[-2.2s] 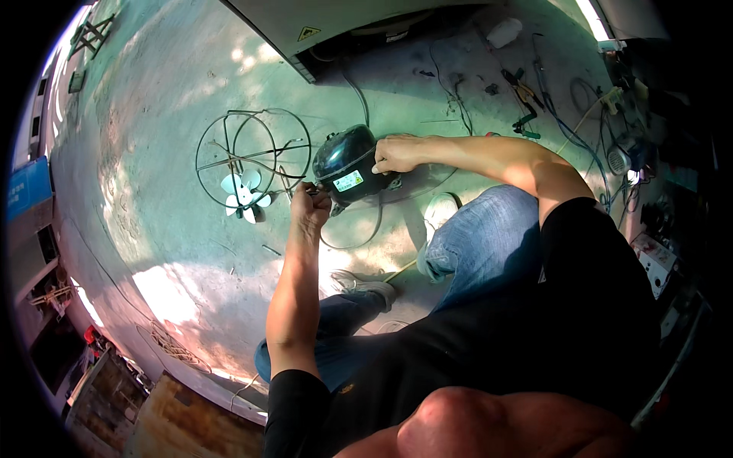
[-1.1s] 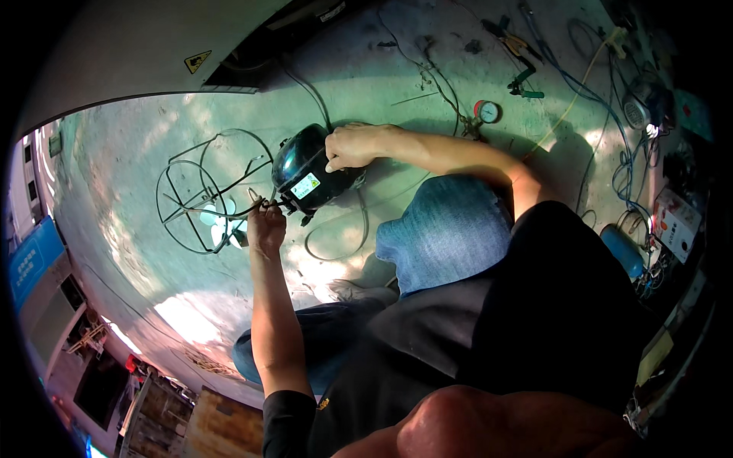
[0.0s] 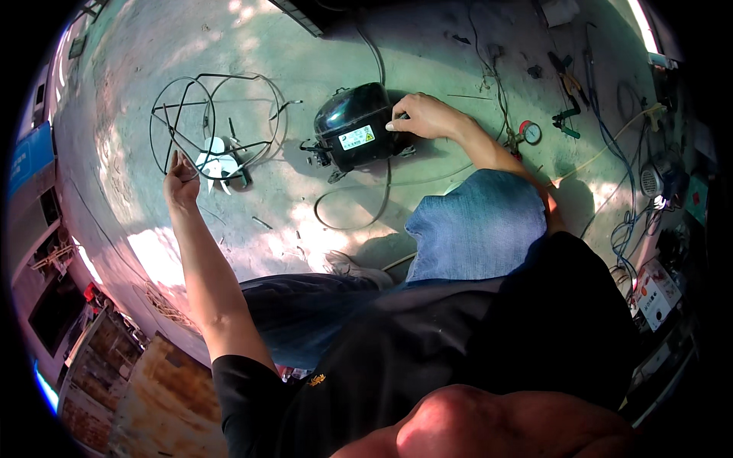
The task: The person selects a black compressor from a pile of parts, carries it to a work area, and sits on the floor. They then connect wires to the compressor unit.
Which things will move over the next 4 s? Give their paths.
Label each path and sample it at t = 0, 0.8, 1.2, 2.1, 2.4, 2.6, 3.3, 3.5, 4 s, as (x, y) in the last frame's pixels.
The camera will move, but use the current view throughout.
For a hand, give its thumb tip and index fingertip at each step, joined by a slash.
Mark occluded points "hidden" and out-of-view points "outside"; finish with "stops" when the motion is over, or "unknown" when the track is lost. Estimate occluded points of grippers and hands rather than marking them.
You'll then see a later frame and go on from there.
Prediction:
left hand: (183, 161)/(179, 146) (168, 143)/(163, 140) unknown
right hand: (393, 128)/(403, 124) outside outside outside outside outside outside outside outside

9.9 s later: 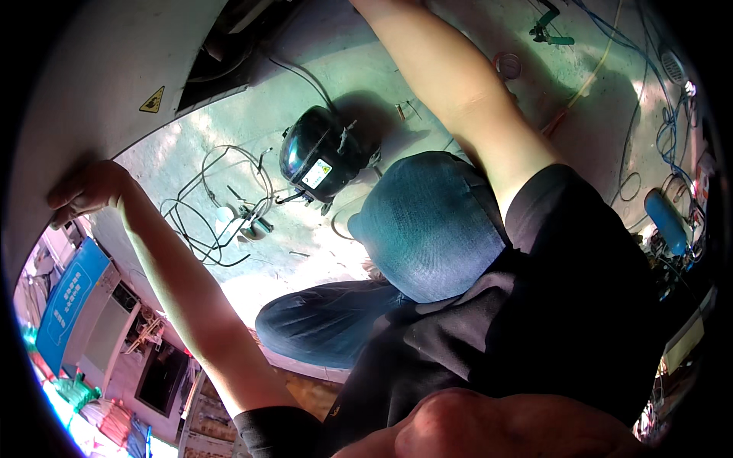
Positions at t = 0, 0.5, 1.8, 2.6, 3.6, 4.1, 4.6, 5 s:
translucent beige plastic drip tray: hidden (252, 13) outside outside (228, 144) (221, 132) (215, 142) (183, 150)
left hand: (52, 201)/(52, 211) (245, 62)/(236, 50) (228, 30)/(206, 37) (258, 3)/outside (206, 168)/(211, 162) (192, 155)/(195, 152) (189, 152)/(189, 149) (148, 164)/(140, 172)
right hand: outside outside outside outside (332, 84)/(338, 76) (369, 86)/(373, 82) (347, 63)/(352, 59) outside

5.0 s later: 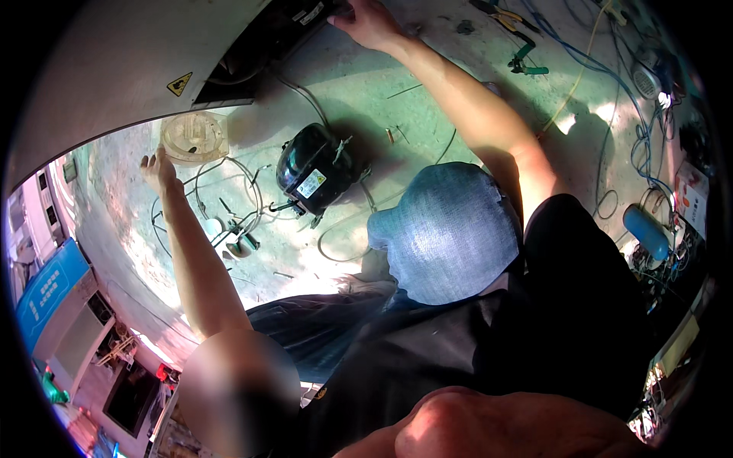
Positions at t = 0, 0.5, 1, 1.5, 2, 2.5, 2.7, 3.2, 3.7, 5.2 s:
left hand: (155, 147)/(145, 155) (39, 142)/(34, 152) (36, 160)/(28, 166) (36, 156)/(37, 149) (40, 158)/(37, 159) stops
right hand: (327, 20)/(337, 1) outside outside (318, 16)/(324, 11) (305, 20)/(318, 10) (301, 20)/(314, 11) (301, 19)/(312, 11) (304, 28)/(313, 18) (307, 17)/(322, 4) (301, 23)/(308, 20)

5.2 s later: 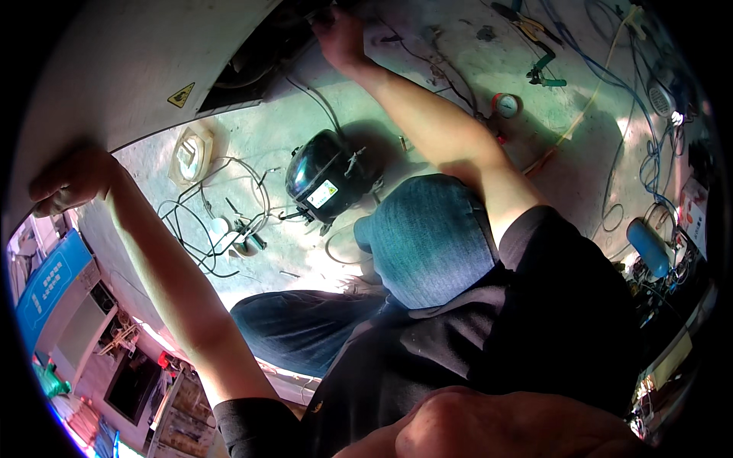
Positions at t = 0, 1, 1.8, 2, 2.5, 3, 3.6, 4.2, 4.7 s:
small black rubber feet: hidden (354, 74) (385, 110) (385, 106) hidden hidden (323, 78) (478, 148) hidden
left hand: (32, 196)/(32, 193) (82, 146)/(64, 160) (200, 200)/(177, 192) (197, 201)/(179, 191) (194, 205)/(178, 193) (195, 202)/(179, 191) (194, 200)/(178, 190) (186, 198)/(173, 189) (187, 196)/(173, 186)
right hand: (304, 25)/(311, 22) (346, 76)/(352, 79) (378, 121)/(390, 116) (371, 117)/(381, 114) (279, 96)/(269, 66) (283, 84)/(275, 71) (318, 90)/(318, 76) (465, 156)/(477, 153) (468, 216)/(472, 209)

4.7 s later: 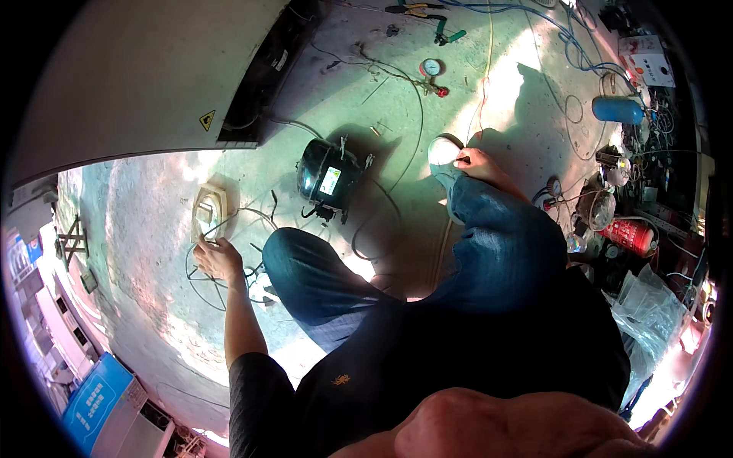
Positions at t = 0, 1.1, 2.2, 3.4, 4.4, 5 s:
right hand: (455, 164)/(457, 159) (434, 170)/(444, 167) (433, 155)/(444, 158) (432, 154)/(442, 158) (439, 145)/(441, 141) (458, 152)/(460, 150)

